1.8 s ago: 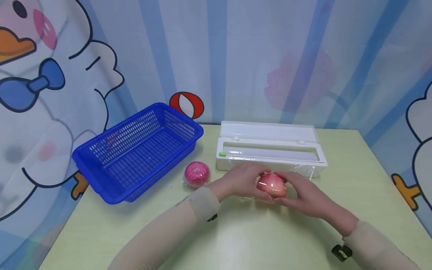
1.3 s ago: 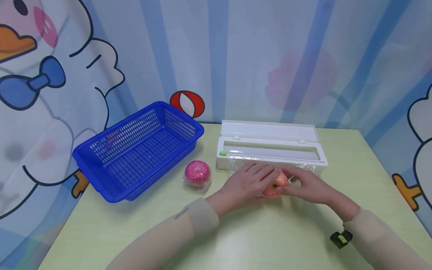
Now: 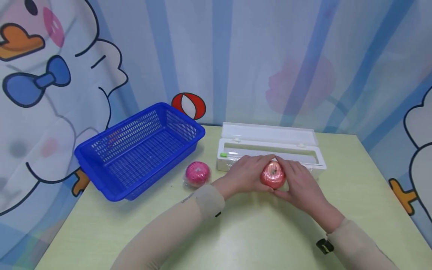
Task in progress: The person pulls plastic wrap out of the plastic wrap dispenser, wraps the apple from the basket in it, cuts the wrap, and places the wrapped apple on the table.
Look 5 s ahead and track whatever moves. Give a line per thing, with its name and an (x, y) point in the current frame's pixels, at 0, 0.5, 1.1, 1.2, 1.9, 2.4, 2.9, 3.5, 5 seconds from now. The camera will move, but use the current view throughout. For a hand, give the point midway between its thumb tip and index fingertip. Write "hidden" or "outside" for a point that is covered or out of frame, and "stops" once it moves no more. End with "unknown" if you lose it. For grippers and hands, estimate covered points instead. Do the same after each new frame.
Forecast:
red-yellow apple: (273, 175) (274, 171) (277, 166) (277, 165) (278, 162) (277, 165) (278, 159) (282, 138) (292, 103)
sheet of clear plastic wrap: (273, 172) (274, 169) (277, 165) (277, 165) (278, 162) (277, 165) (278, 159) (282, 139) (290, 107)
left hand: (269, 170) (264, 170) (263, 161) (263, 161) (265, 160) (266, 161) (268, 158) (270, 139) (278, 106)
right hand: (270, 172) (270, 169) (269, 164) (269, 164) (275, 163) (274, 164) (277, 160) (280, 141) (291, 109)

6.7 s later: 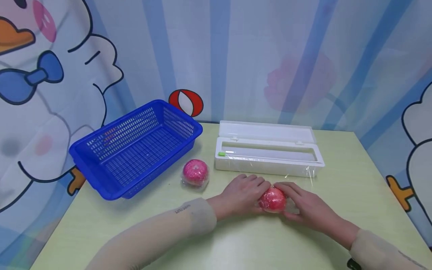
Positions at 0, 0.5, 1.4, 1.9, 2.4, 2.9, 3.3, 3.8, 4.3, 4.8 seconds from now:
red-yellow apple: (273, 200) (272, 207) stops
sheet of clear plastic wrap: (273, 194) (272, 199) (269, 201) stops
left hand: (264, 195) (264, 199) (245, 198) (242, 201) (231, 182) (231, 174) (230, 179) (227, 179) (225, 169) (225, 163)
right hand: (273, 195) (274, 200) (280, 208) (285, 201) (288, 204) (287, 204) (286, 203) (283, 199) (253, 162) (227, 147)

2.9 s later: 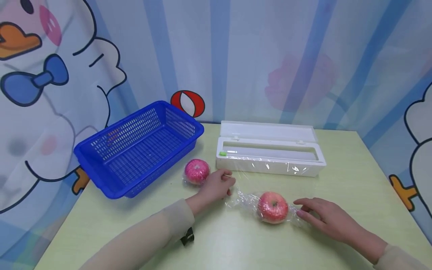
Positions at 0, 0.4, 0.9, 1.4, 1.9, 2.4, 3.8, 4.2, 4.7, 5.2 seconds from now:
left hand: (232, 173) (231, 178) (228, 179) (226, 169) (226, 163) (223, 150) (223, 156) stops
right hand: (288, 203) (287, 202) (284, 198) (254, 161) (228, 147) (224, 150) (226, 153) (238, 154) (253, 157) (267, 159)

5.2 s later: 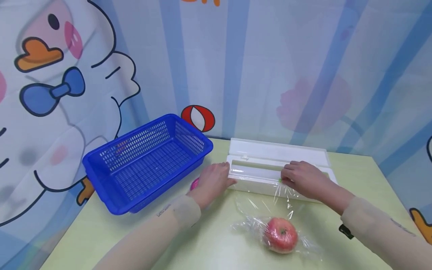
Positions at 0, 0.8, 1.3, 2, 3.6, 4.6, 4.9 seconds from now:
green sliding cutter: hidden (313, 185) hidden hidden (335, 189) stops
left hand: (230, 174) (230, 174) (230, 174) (231, 171) (231, 203) (228, 223) (261, 220)
right hand: (278, 178) (303, 183) (321, 186) (309, 186) (329, 230) (319, 239) (292, 221)

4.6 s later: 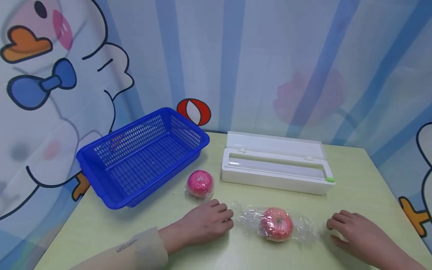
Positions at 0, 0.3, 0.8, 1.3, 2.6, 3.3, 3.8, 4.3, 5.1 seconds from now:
red-yellow apple: (277, 224) (277, 224) (278, 223) (278, 223) (263, 184) (257, 175) (261, 180) (263, 183) (265, 175)
sheet of clear plastic wrap: (276, 224) (277, 224) (278, 222) (278, 223) (263, 183) (258, 175) (261, 180) (263, 182) (265, 175)
left hand: (226, 216) (258, 211) (272, 215) (272, 217) (260, 184) (254, 174) (256, 178) (257, 179) (254, 174)
right hand: (315, 229) (288, 212) (279, 210) (280, 207) (275, 172) (272, 169) (264, 174) (264, 175) (267, 169)

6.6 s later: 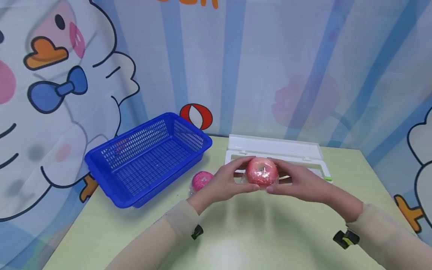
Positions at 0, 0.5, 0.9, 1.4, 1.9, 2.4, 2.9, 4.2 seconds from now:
red-yellow apple: (262, 173) (261, 174) (262, 174) (263, 166) (262, 164) (259, 167) (257, 166) (241, 174)
sheet of clear plastic wrap: (262, 173) (261, 174) (262, 174) (263, 166) (262, 164) (259, 167) (257, 166) (241, 174)
left hand: (254, 169) (254, 171) (253, 169) (246, 158) (243, 154) (245, 153) (244, 153) (230, 161)
right hand: (261, 173) (260, 174) (259, 173) (261, 166) (260, 164) (257, 167) (256, 167) (240, 174)

